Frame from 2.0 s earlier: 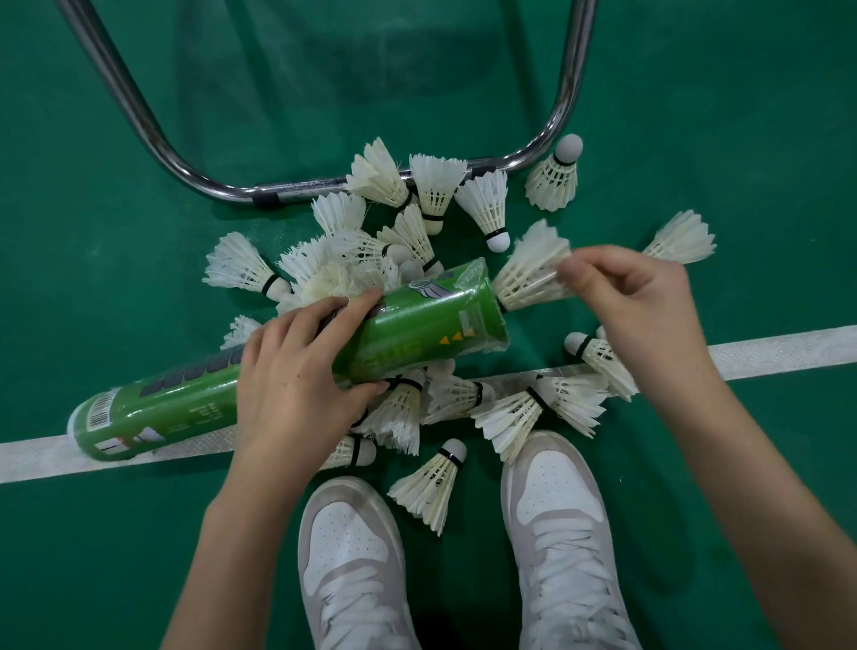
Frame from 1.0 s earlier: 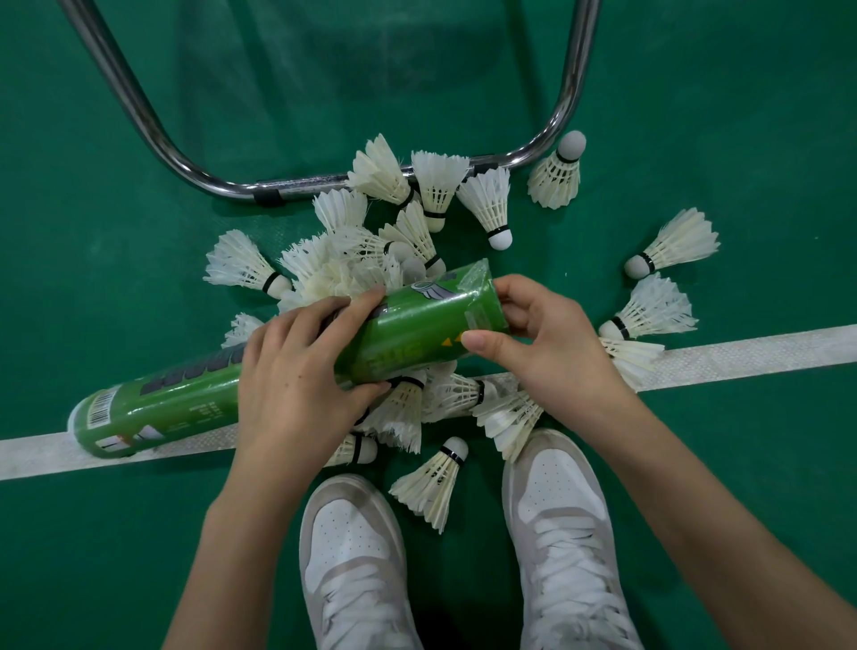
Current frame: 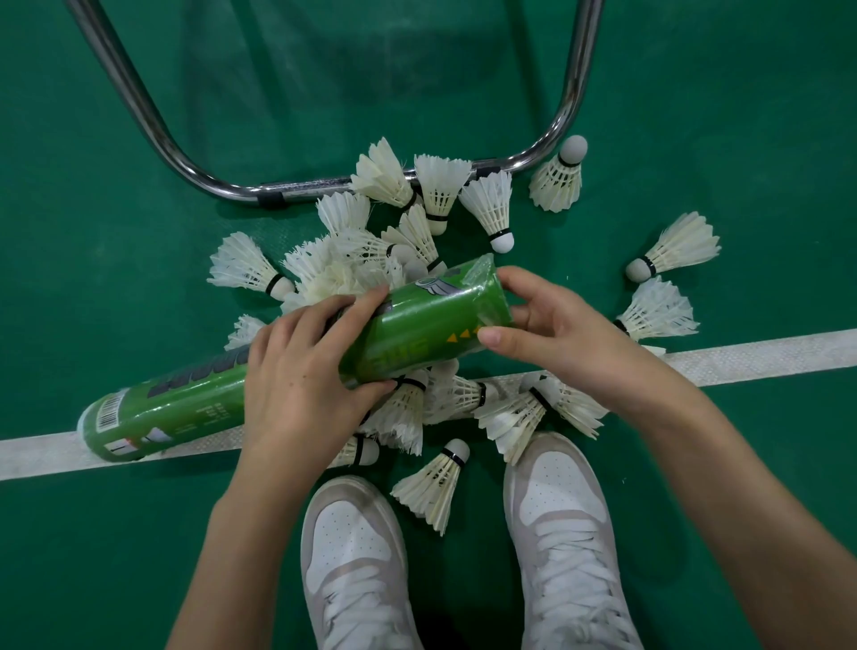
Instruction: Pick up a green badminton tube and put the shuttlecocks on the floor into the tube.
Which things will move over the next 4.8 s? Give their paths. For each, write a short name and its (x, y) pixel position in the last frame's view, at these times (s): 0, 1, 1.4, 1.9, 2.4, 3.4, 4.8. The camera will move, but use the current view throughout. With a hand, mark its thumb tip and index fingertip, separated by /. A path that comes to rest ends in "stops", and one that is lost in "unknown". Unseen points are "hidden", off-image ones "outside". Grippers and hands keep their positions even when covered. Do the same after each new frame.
white shuttlecock: (491, 209) (496, 228) (518, 243) (555, 260) (506, 288) hidden hidden
white shuttlecock: (441, 190) (441, 190) (441, 190) (441, 190) (441, 190) (441, 190) (508, 263)
right hand: (478, 335)/(455, 290) (494, 221)/(490, 189) (515, 237)/(525, 221) (579, 248)/(596, 237) (468, 316)/(492, 291) (465, 343)/(459, 307) (511, 267)/(531, 251)

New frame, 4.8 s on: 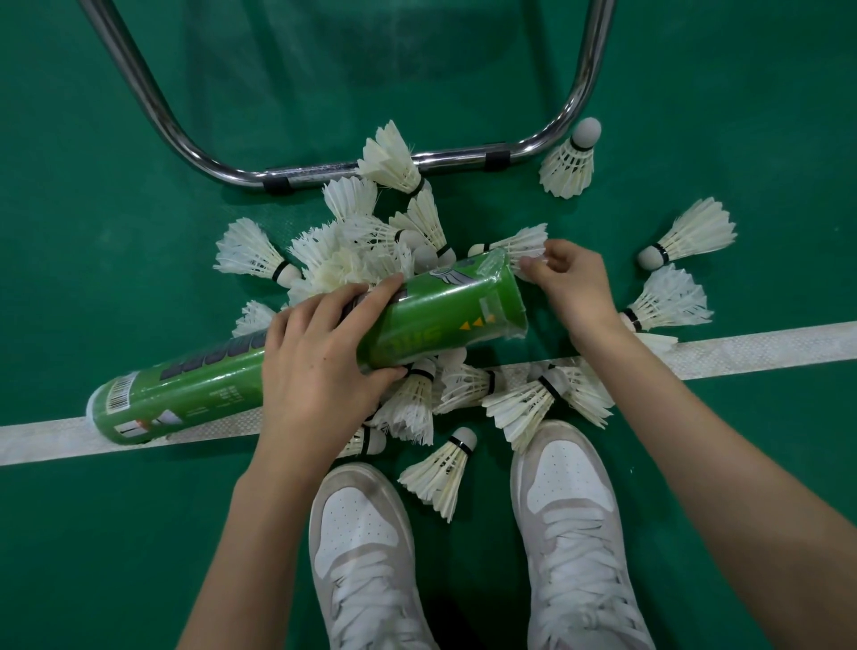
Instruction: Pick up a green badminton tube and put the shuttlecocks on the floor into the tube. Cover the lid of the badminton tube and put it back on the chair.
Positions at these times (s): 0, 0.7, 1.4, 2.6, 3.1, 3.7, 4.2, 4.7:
green badminton tube: (311, 351) (309, 351) (309, 354) (311, 355) (318, 349) (324, 327) (251, 136) hidden
white shuttlecock: (518, 249) (580, 258) (519, 285) hidden hidden hidden hidden hidden
left hand: (399, 372)/(386, 274) (401, 374)/(389, 277) (400, 377)/(390, 278) (402, 379)/(395, 280) (412, 372)/(400, 276) (440, 340)/(406, 238) (476, 162)/outside unknown
right hand: (521, 254)/(541, 239) (605, 252)/(592, 261) (457, 327)/(487, 291) (458, 333)/(452, 289) (467, 327)/(464, 281) (467, 287)/(460, 235) unknown

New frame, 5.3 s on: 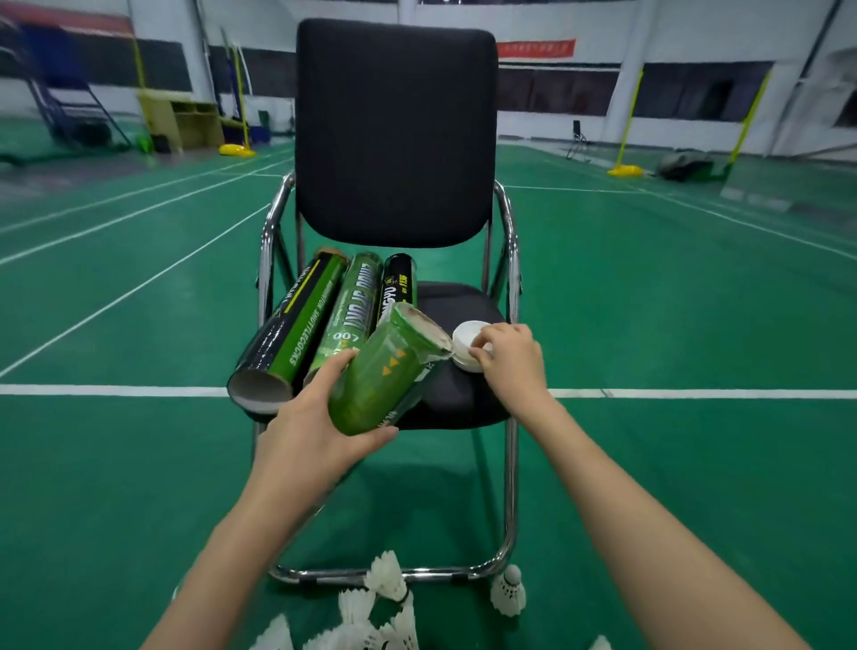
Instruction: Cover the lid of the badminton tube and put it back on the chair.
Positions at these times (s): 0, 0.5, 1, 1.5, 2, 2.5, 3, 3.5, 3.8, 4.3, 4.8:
green badminton tube: (328, 436) (342, 457) (344, 519) (348, 550) (353, 582) (401, 611) (506, 615) outside outside outside outside
white plastic tube lid: (471, 338) (466, 298) (458, 353) (462, 371) (470, 399) (494, 402) (514, 469) (510, 527) (501, 531) (488, 558) (490, 572)
left hand: (401, 432)/(360, 346) (405, 451)/(363, 360) (432, 514)/(375, 402) (441, 539)/(381, 419) (450, 562)/(400, 441) (494, 550)/(443, 455) (518, 534)/(475, 439) (494, 517)/(507, 503) (488, 534)/(492, 496) (505, 568)/(499, 509) (510, 591)/(498, 525)
right hand: (474, 344)/(475, 345) (476, 309)/(480, 319) (451, 372)/(462, 387) (403, 448)/(428, 319) (411, 469)/(428, 344) (443, 451)/(457, 361) (490, 519)/(521, 436) (482, 577)/(509, 497) (509, 544)/(508, 493) (501, 566)/(497, 517) (502, 579)/(493, 540)

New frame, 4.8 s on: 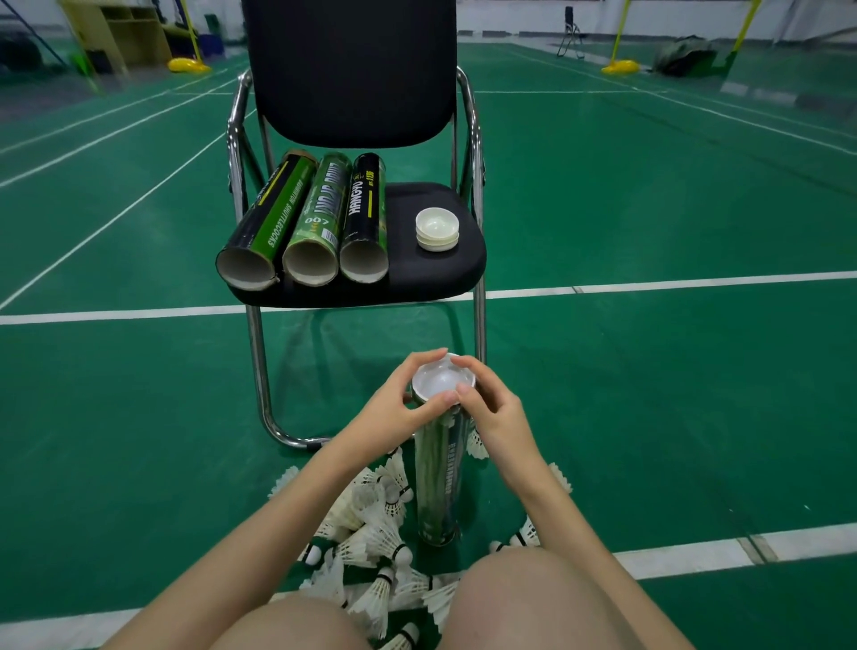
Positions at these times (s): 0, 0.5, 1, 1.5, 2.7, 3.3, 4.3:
green badminton tube: (441, 462) (437, 462) (439, 465) (437, 464) (440, 469) (441, 473) (453, 478)
white plastic tube lid: (443, 381) (440, 382) (443, 383) (441, 382) (447, 395) (446, 402) (457, 418)
left hand: (457, 389)/(450, 351) (454, 390)/(449, 352) (441, 381)/(449, 355) (423, 371)/(443, 353) (467, 411)/(451, 366) (441, 385)/(456, 369) (450, 380)/(452, 409)
right hand: (453, 386)/(446, 361) (448, 381)/(443, 361) (440, 389)/(442, 357) (428, 398)/(437, 355) (420, 336)/(466, 342) (448, 363)/(452, 361) (424, 416)/(453, 353)

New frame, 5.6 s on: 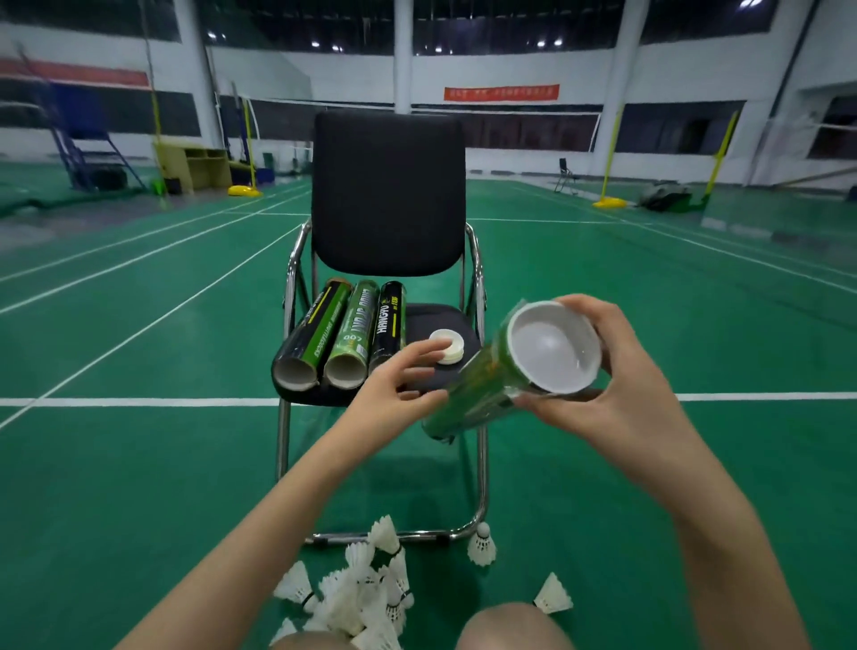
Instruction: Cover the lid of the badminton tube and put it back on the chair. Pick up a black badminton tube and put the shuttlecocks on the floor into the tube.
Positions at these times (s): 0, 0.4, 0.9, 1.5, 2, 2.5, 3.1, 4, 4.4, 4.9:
green badminton tube: (493, 378) (479, 287) (426, 311) (420, 329) (420, 338) (412, 338) (411, 350) (411, 350) (411, 350) hidden
white plastic tube lid: (553, 348) (523, 275) (435, 330) (420, 360) (421, 380) (407, 384) (405, 383) (405, 383) (405, 383) hidden
black badminton tube: (388, 324) (388, 324) (388, 324) (387, 325) (386, 326) (377, 320) (388, 277) (448, 532) (462, 565) (476, 609)
left hand: (448, 390)/(455, 344) (489, 326)/(489, 239) (440, 337)/(442, 294) (386, 403)/(387, 351) (387, 370)/(376, 331) (377, 369)/(358, 320) (363, 329)/(315, 269) (395, 520)/(381, 482) (391, 563)/(381, 530) (381, 635)/(373, 590)
right hand: (509, 407)/(545, 309) (482, 321)/(527, 230) (426, 342)/(437, 298) (408, 371)/(423, 332) (421, 394)/(422, 352) (413, 400)/(410, 356) (396, 331)/(421, 258) (431, 570)/(428, 508) (435, 600)/(431, 543) (433, 631)/(433, 578)

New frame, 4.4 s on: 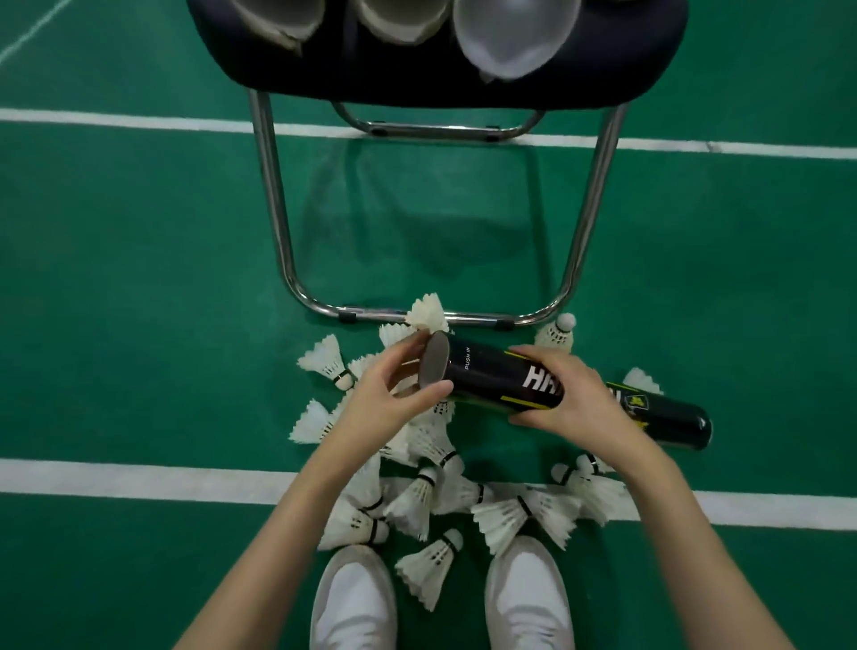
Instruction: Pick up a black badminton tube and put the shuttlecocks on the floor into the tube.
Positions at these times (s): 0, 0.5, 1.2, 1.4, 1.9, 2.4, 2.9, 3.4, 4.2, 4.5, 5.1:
black badminton tube: (565, 393) (568, 437) (587, 479) (589, 478) (593, 469) (576, 457) (579, 461) (575, 461) (587, 458) (588, 466) (581, 463)
white shuttlecock: hidden hidden (409, 405) (406, 400) (399, 386) (431, 397) (435, 404) hidden hidden hidden hidden
white shuttlecock: (435, 446) (435, 446) (435, 446) (435, 446) (435, 446) (435, 446) (435, 446) (435, 446) (435, 446) (435, 436) (424, 404)
left hand: (453, 384)/(433, 328) (429, 439)/(418, 389) (420, 415)/(421, 399) (418, 410)/(420, 397) (380, 385)/(376, 373) (428, 408)/(423, 397) (456, 427)/(447, 409) (467, 443)/(455, 424) (429, 439)/(430, 413) (445, 452)/(442, 451) (407, 402)/(406, 404)
right hand: (509, 420)/(507, 348) (499, 446)/(501, 385) (514, 477)/(518, 417) (520, 478)/(523, 417) (527, 474)/(528, 411) (510, 470)/(507, 405) (507, 471)/(507, 405) (506, 474)/(504, 407) (527, 469)/(527, 405) (527, 477)/(528, 414) (513, 473)/(512, 407)

